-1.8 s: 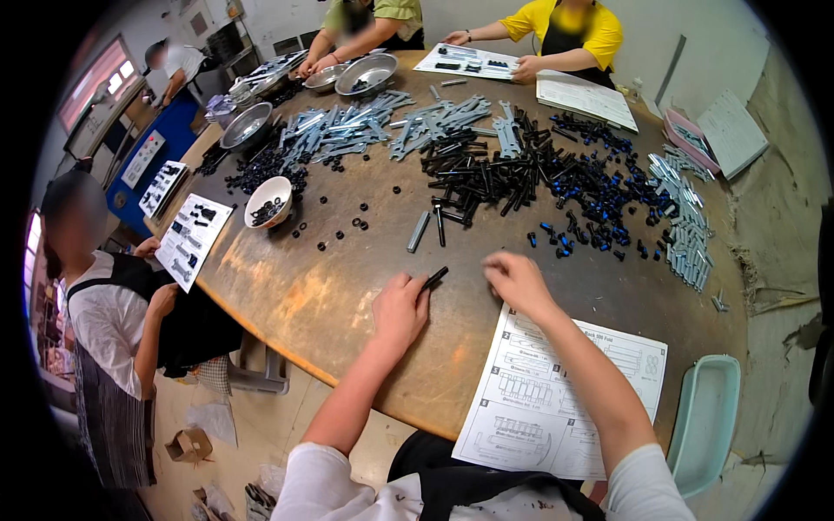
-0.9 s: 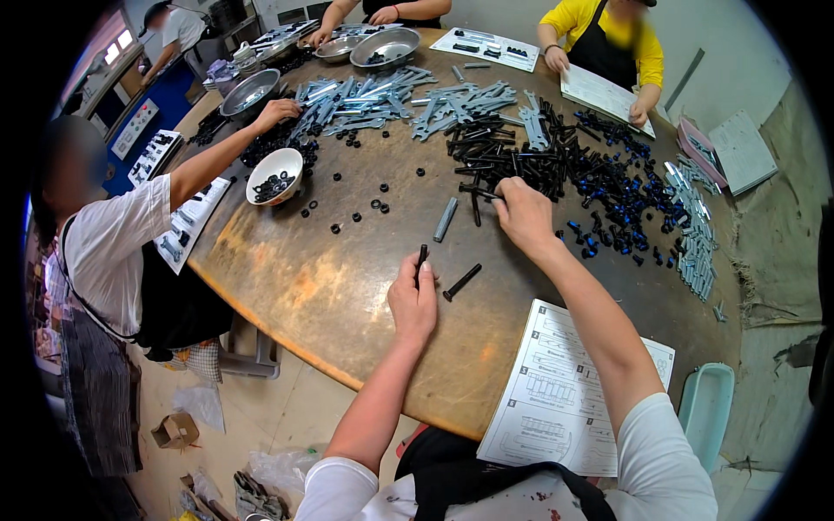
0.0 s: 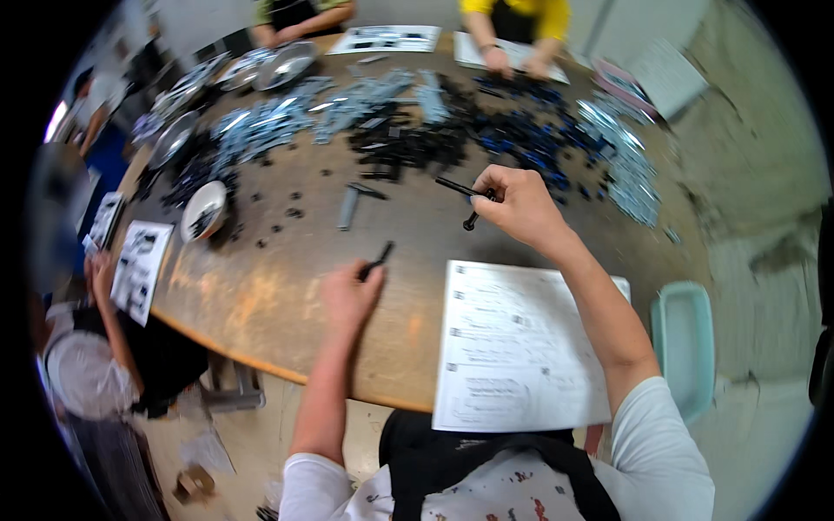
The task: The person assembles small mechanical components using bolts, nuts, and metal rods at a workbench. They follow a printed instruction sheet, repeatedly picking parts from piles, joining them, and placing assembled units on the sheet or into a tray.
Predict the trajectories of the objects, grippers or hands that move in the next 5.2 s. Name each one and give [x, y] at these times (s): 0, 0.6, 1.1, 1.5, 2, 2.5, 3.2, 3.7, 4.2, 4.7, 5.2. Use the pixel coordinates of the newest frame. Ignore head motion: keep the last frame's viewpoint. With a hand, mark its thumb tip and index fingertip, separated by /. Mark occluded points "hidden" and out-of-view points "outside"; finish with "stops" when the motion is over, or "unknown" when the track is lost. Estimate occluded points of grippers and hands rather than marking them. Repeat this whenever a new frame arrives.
long black bolt: [369, 268] [573, 318] [590, 319] [584, 306] stops
long black bolt: [383, 255] [580, 319] [586, 298] stops
pair of long black bolts: [469, 199] [607, 298] [612, 287] [595, 295] [599, 298] [598, 298] stops
short blue-tipped bolt: hidden hidden hidden hidden hidden hidden [505, 207] [524, 264] [531, 288] stops
short blue-tipped bolt: hidden hidden hidden hidden hidden hidden hidden [556, 270] [546, 290] stops
short blue-tipped bolt: hidden hidden hidden hidden hidden hidden hidden hidden hidden [483, 190] [482, 231]
left hand: [379, 268]/[370, 269] [569, 323]/[559, 314] [575, 303]/[571, 288] [567, 317]/[564, 285] [575, 315]/[571, 288] [566, 313]/[566, 289] [507, 217]/[502, 203] [516, 267]/[515, 259] [526, 294]/[524, 287] [478, 205]/[477, 176] [480, 242]/[482, 219]
right hand: [485, 203]/[487, 196] [598, 305]/[602, 297] [602, 282]/[604, 276] [592, 291]/[587, 288] [584, 327]/[604, 292] [593, 315]/[602, 285] [586, 236]/[585, 217] [554, 275]/[555, 268] [543, 297]/[545, 288] [562, 188]/[572, 177] [530, 242]/[528, 229]

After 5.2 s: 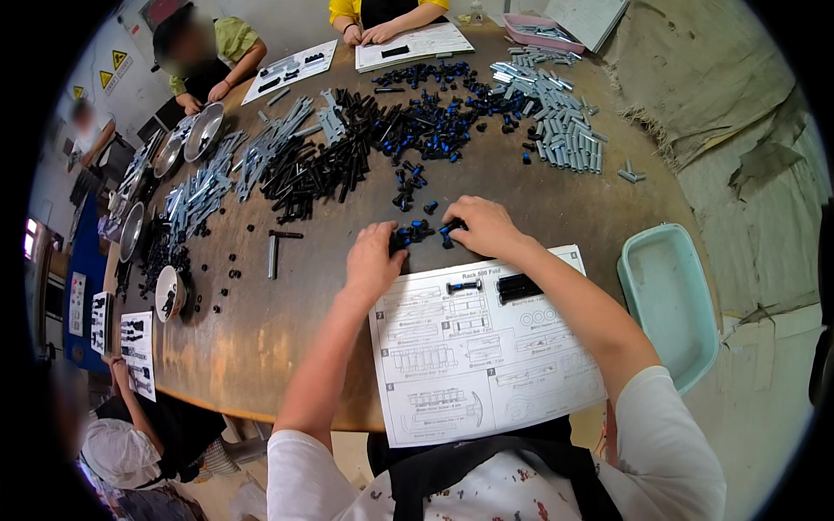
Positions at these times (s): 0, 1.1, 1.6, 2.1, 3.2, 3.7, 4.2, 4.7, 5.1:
short blue-tipped bolt: [397, 240] [457, 306] stops
short blue-tipped bolt: [451, 227] [474, 303] stops
short blue-tipped bolt: hidden hidden [416, 230] [437, 337] [433, 352] [444, 358] stops
short blue-tipped bolt: hidden hidden [469, 226] [484, 228] [436, 346] [438, 357] stops
short blue-tipped bolt: hidden hidden hidden [399, 234] [399, 234] [399, 234] [403, 250] [427, 354] [429, 356]
short blue-tipped bolt: hidden hidden hidden hidden [445, 238] [445, 238] [448, 240] [428, 340] [426, 347]
left hand: [400, 250]/[396, 227] [460, 311]/[455, 299] [416, 241]/[408, 231] [441, 345]/[432, 339] [448, 371]/[447, 366] [441, 363]/[438, 355] [405, 258]/[401, 252] [430, 371]/[432, 363] [433, 372]/[434, 364]
right hand: [453, 233]/[449, 221] [477, 305]/[476, 298] [473, 232]/[478, 223] [489, 230]/[488, 219] [450, 349]/[441, 343] [456, 305]/[439, 301] [451, 246]/[454, 237] [432, 344]/[431, 336] [432, 349]/[435, 345]

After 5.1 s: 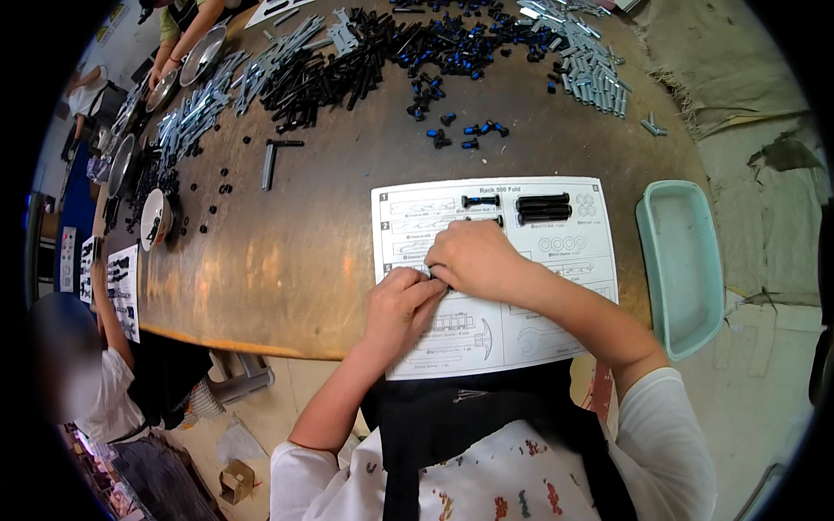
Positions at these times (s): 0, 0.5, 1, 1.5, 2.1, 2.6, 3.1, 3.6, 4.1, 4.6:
short blue-tipped bolt: [438, 137] [439, 139] [411, 260] [422, 282] stops
short blue-tipped bolt: hidden [468, 143] [452, 220] [420, 272] stops
short blue-tipped bolt: hidden hidden hidden hidden [463, 131] [407, 265] [406, 279] [414, 280] stops
short blue-tipped bolt: hidden hidden hidden hidden [493, 128] [430, 230] [400, 278] [408, 281] stops
left hand: [439, 296]/[440, 286] [437, 146]/[434, 131] [411, 268]/[407, 259] [428, 294]/[417, 287] [449, 141]/[460, 123] [410, 275]/[401, 266] [426, 295]/[417, 255] [425, 294]/[421, 266] [399, 291]/[392, 254] [309, 224]/[325, 224]
right hand: [439, 269]/[443, 265] [475, 148]/[472, 135] [464, 218]/[457, 204] [428, 268]/[427, 266] [497, 136]/[504, 127] [440, 225]/[432, 214] [446, 286]/[440, 255] [448, 289]/[445, 268] [433, 288]/[431, 261] [651, 363]/[667, 347]

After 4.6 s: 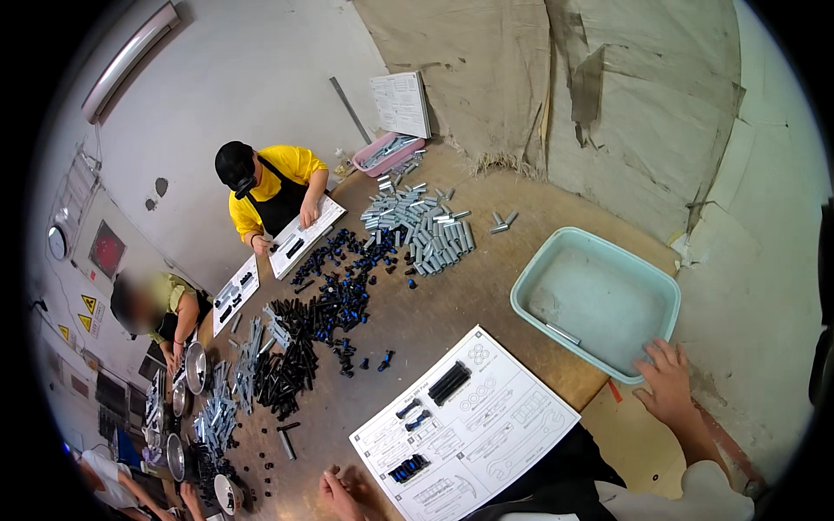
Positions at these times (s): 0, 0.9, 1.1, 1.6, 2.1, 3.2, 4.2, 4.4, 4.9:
mint green plastic tray: [596, 302] [387, 233] [384, 274] [389, 293] [414, 186] [430, 193] stops
long silver sleeve: [562, 333] [366, 268] [368, 320] [395, 334] [347, 399] [396, 452] stops
pair of blue-tipped bolts: hidden hidden hidden hidden hidden hidden [356, 366] [351, 366] [527, 416]
pair of blue-tipped bolts: [386, 361] [386, 361] [386, 361] [386, 361] [386, 361] [386, 361] [383, 367] [386, 361] [541, 394]
left hand: [326, 471]/[339, 467] [318, 419]/[320, 419] [365, 323]/[359, 311] [395, 305]/[384, 330] [322, 387]/[345, 379] [398, 460]/[396, 450] [355, 370]/[349, 368] [353, 368]/[346, 367] [534, 422]/[516, 419]
right hand: [639, 386]/[639, 365] [445, 294]/[440, 289] [458, 320]/[453, 317] [464, 332]/[457, 325] [416, 213]/[408, 204] [453, 356]/[448, 354] [388, 368]/[382, 361] [395, 364]/[389, 357] [548, 395]/[537, 390]

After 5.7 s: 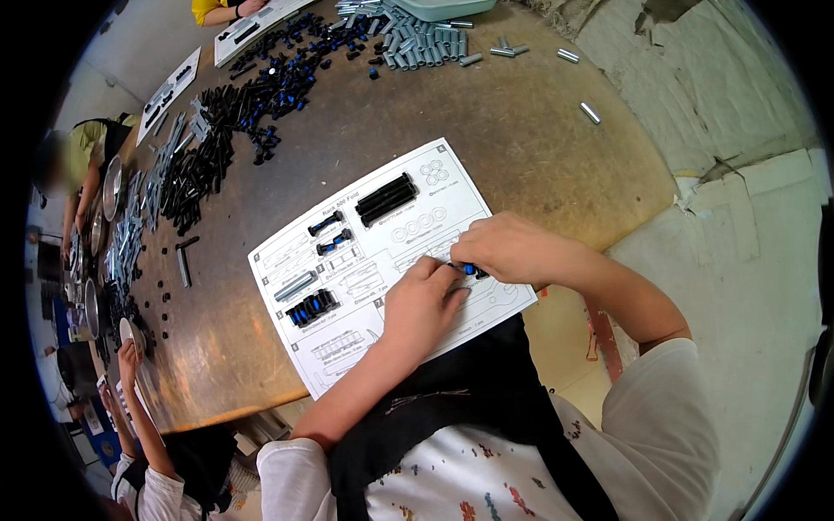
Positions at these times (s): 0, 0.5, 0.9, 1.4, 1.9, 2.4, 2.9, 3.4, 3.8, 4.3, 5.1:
pair of blue-tipped bolts: [459, 268] [457, 266] [470, 263] stops
pair of blue-tipped bolts: [474, 270] [467, 270] [484, 262] stops
short silver sleeve: [590, 112] [590, 112] [590, 112] [590, 112] [590, 112] [590, 112] [584, 106] [558, 102] [522, 98] [422, 99] [422, 99]
pair of silver sleeves: [568, 55] [568, 55] [568, 55] [568, 55] [568, 55] [568, 55] [568, 55] [559, 54] [547, 75] [412, 237] [427, 246]
left hand: [466, 294]/[458, 277] [455, 296]/[443, 262] [474, 283]/[463, 231] [481, 278]/[466, 230] [485, 279]/[468, 235] [486, 282]/[469, 236] [286, 319]/[282, 305] [243, 403]/[240, 398] [237, 385]/[235, 378] [281, 342]/[277, 330] [414, 270]/[402, 254]
right hand: [479, 261]/[466, 258] [468, 255]/[458, 251] [494, 279]/[480, 250] [502, 274]/[484, 254] [501, 273]/[483, 251] [499, 272]/[484, 247] [586, 111]/[588, 103] [570, 65]/[569, 57] [559, 79]/[558, 75] [436, 236]/[423, 223] [452, 199]/[446, 185]

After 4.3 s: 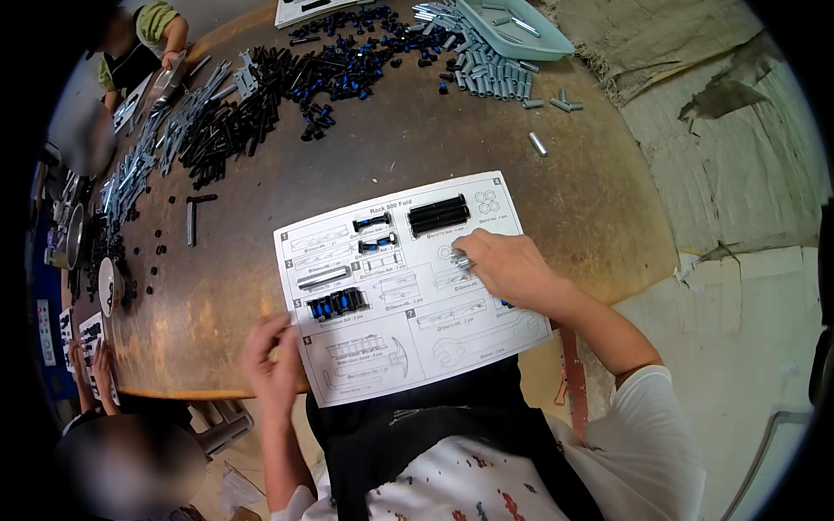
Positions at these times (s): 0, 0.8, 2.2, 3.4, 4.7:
mint green plastic tray: [515, 26] [515, 26] [515, 26] [545, 55] [607, 211]
short silver sleeve: [537, 143] [537, 143] [383, 289] [399, 288] [399, 288]
pair of silver sleeves: [460, 258] [476, 270] stops
left hand: [292, 331]/[290, 318] [449, 289]/[439, 271] [324, 308]/[323, 296] [257, 286]/[265, 303] [254, 276]/[264, 284]
right hand: [475, 262]/[465, 246] [496, 231]/[491, 216] [410, 289]/[409, 273] [563, 104]/[571, 105] [638, 276]/[635, 263]

